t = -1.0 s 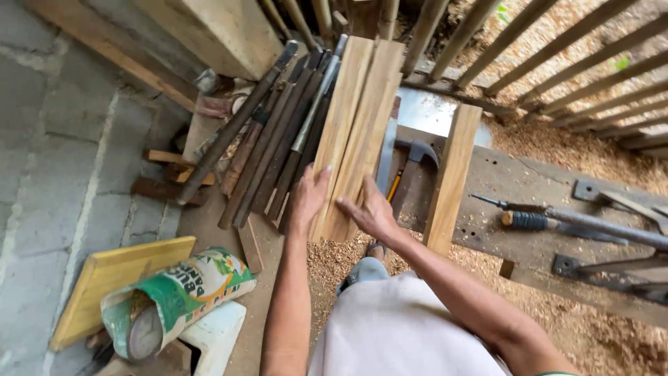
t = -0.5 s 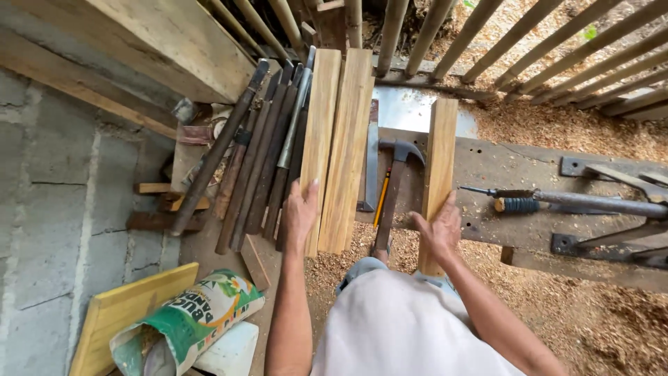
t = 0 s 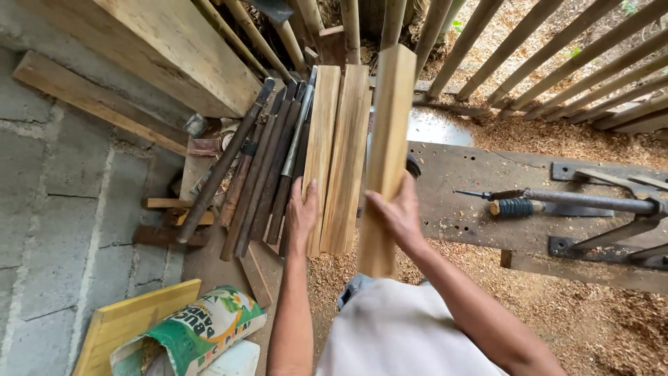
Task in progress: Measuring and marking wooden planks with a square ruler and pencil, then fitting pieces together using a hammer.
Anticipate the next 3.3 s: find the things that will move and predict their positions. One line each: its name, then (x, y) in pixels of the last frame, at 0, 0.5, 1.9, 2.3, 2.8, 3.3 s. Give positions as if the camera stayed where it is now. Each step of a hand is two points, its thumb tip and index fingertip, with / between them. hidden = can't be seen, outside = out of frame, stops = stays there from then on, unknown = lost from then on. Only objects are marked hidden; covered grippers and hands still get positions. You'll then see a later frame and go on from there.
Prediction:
light wooden plank: (387, 162) (342, 159) (341, 146) stops
claw hammer with dark handle: (393, 179) (393, 179) (393, 179) (409, 180) (427, 180) (475, 208)
left hand: (313, 183)/(300, 180) (323, 193)/(299, 174) (318, 359)/(321, 369) outside (344, 299)/(344, 305) (393, 177)/(384, 171)
right hand: (365, 195)/(393, 167) (338, 189)/(357, 164) (400, 238)/(426, 207) (418, 230)/(427, 228) (413, 234)/(416, 231) (472, 273)/(467, 268)

